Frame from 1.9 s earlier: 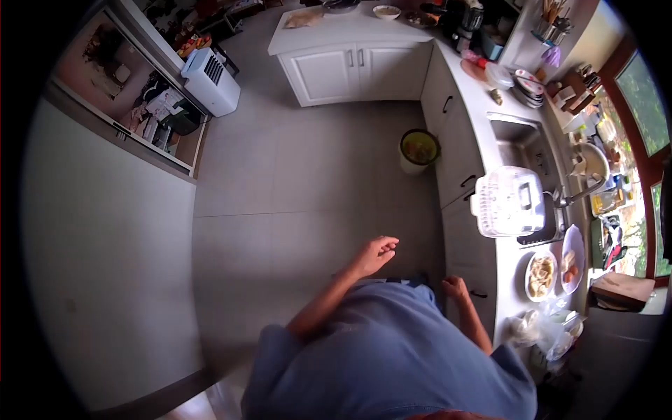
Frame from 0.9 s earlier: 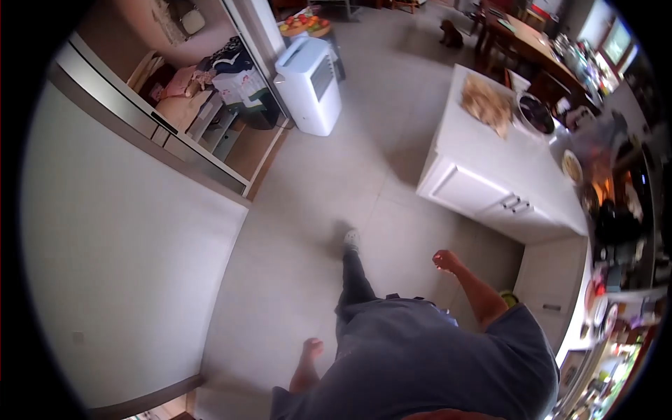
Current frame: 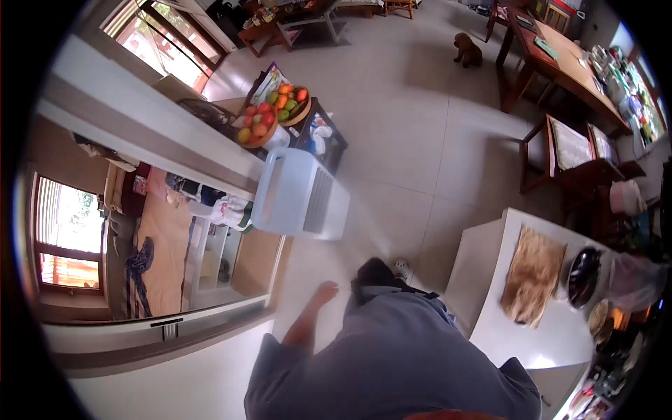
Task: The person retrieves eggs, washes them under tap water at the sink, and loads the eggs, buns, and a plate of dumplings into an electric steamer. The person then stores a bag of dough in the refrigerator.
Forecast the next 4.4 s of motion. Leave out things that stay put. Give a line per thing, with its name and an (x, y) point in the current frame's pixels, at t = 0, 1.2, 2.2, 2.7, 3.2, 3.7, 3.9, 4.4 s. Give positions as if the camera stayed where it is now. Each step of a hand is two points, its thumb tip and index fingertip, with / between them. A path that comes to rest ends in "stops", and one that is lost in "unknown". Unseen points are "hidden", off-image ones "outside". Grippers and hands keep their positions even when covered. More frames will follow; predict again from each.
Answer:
left hand: (337, 291)/(338, 290) (331, 46)/(331, 48) (254, 61)/(254, 64) (237, 74)/(238, 75) (196, 78)/(197, 80) (193, 80)/(194, 80) (188, 86)/(189, 87) (183, 84)/(184, 86)
right hand: (463, 306)/(462, 305) (413, 61)/(414, 61) (296, 30)/(296, 31) (241, 35)/(242, 37) (226, 49)/(227, 51) (188, 66)/(189, 66) (183, 74)/(184, 74) (177, 92)/(178, 91)

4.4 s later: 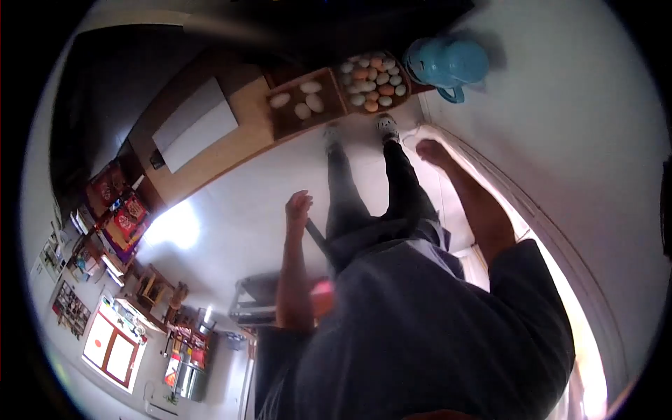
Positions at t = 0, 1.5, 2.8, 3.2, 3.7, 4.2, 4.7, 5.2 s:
pale blue egg: (357, 100) (357, 100) hidden hidden (370, 108) (365, 123) (353, 137) (356, 141)
pale greenish egg: (368, 86) (368, 86) hidden (388, 95) (383, 117) (373, 138) (362, 154) (362, 159)
pale greenish egg: hidden (363, 86) (363, 86) (363, 86) (363, 86) (363, 86) (358, 96) (353, 105)
left hand: (308, 199)/(307, 192) (373, 190)/(372, 186) (367, 96)/(358, 91) (367, 103)/(358, 97) (365, 113)/(368, 109) (356, 125)/(363, 121) (343, 140)/(352, 134) (346, 144)/(353, 137)
right hand: (418, 152)/(419, 153) (398, 117)/(398, 115) (361, 91)/(369, 81) (382, 96)/(384, 92) (377, 118)/(380, 114) (373, 113)/(374, 106) (349, 98)/(353, 85) (353, 111)/(357, 99)

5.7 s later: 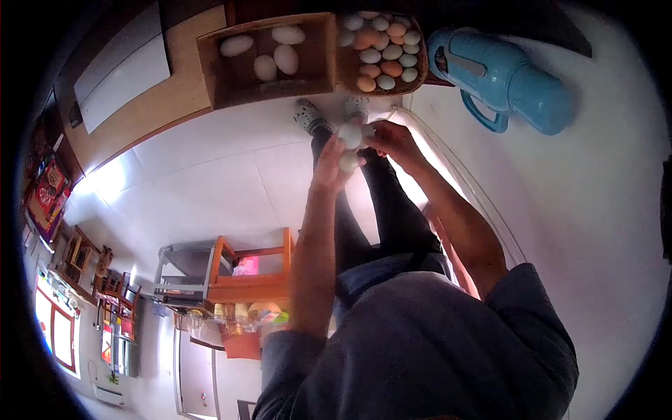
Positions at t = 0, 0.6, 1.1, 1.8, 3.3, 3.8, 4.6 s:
pale blue egg: (350, 134) (328, 131) (324, 139) (296, 177) (140, 358) (117, 341) (63, 307)
pale greenish egg: (348, 162) (332, 157) (329, 165) (307, 205) (148, 362) (121, 344) (66, 310)
pale greenish egg: (366, 132) (344, 133) (339, 141) (317, 176) (137, 355) (115, 337) (62, 305)
left hand: (339, 139)/(350, 126) (314, 136)/(335, 119) (311, 145)/(331, 129) (277, 186)/(300, 157) (143, 361)/(135, 355) (120, 344)/(115, 339) (64, 309)/(62, 306)
right hand: (368, 139)/(363, 129) (369, 104)/(370, 86) (340, 82)/(354, 74) (400, 145)/(405, 147) (200, 239)/(202, 238) (104, 247)/(106, 245) (74, 252)/(74, 249)

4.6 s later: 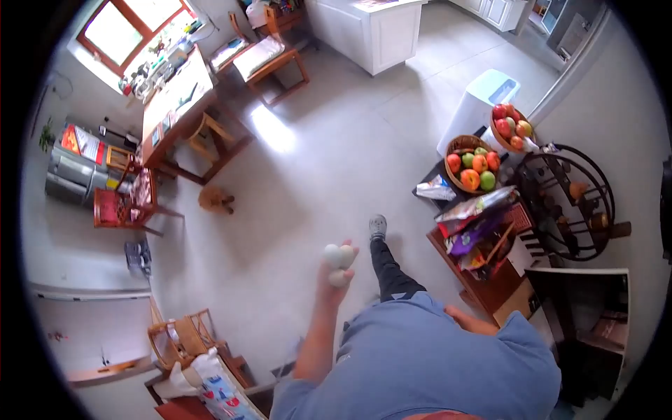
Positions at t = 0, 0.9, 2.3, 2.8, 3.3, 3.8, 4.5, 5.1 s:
pale blue egg: (333, 255) (388, 13) outside outside outside outside outside outside
pale greenish egg: (338, 277) (384, 18) outside outside outside outside outside outside
pale greenish egg: (346, 255) (393, 16) hidden hidden outside outside outside hidden
left hand: (326, 257)/(334, 247) (382, 10)/(392, 15) outside outside outside outside outside outside
right hand: (439, 312)/(440, 311) (427, 83)/(426, 85) outside outside outside outside outside outside

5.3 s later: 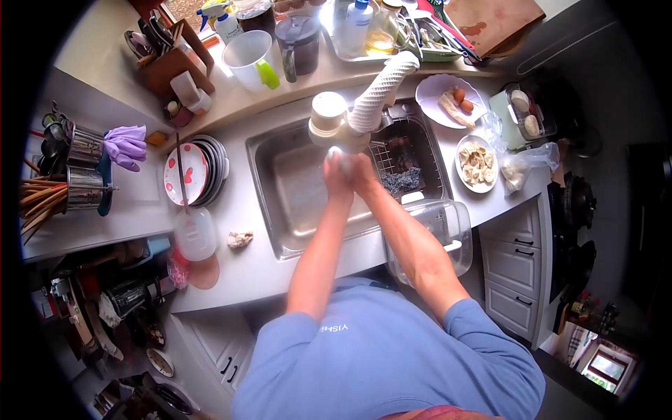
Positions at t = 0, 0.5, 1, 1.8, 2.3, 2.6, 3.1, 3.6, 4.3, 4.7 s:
left hand: (334, 153)/(335, 147) (312, 154)/(326, 149) (308, 149)/(322, 141) (308, 160)/(327, 150) (316, 157)/(334, 151) (316, 144)/(337, 134) (311, 157)/(329, 148) (325, 150)/(338, 145) (313, 157)/(328, 147) (321, 161)/(333, 148)
right hand: (346, 157)/(341, 154) (352, 145)/(346, 143) (351, 133)/(343, 128) (341, 155)/(345, 144) (358, 145)/(350, 141) (355, 140)/(346, 134) (349, 147)/(343, 142) (354, 146)/(343, 145) (354, 149)/(346, 140) (349, 156)/(346, 150)

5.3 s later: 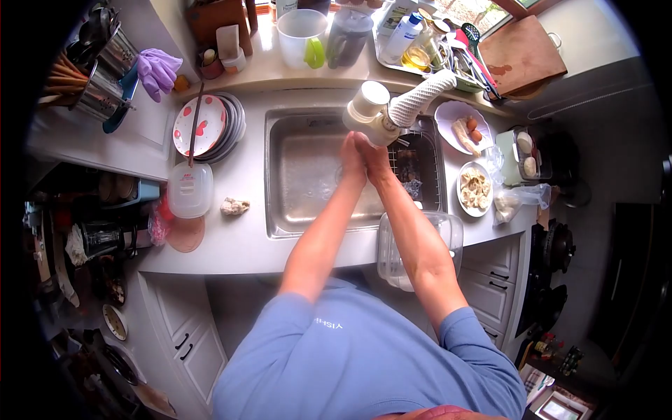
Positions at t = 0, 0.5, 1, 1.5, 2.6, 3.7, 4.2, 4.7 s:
pale blue egg: hidden hidden (432, 171) (446, 178) (565, 192) (539, 154) stops
metal faucet handle: hidden hidden (385, 139) (387, 125) stops
left hand: (350, 134)/(358, 131) (368, 151)/(374, 146) (395, 140)/(394, 139) (398, 127)/(398, 129) (369, 197)/(357, 187) (430, 259)/(414, 250) (435, 257)/(422, 248) (437, 260)/(423, 250)
right hand: (356, 136)/(358, 132) (374, 160)/(374, 153) (425, 180)/(427, 173) (443, 188)/(440, 179) (562, 193)/(563, 188) (539, 162)/(537, 160) (536, 164)/(535, 155) (540, 166)/(539, 159)

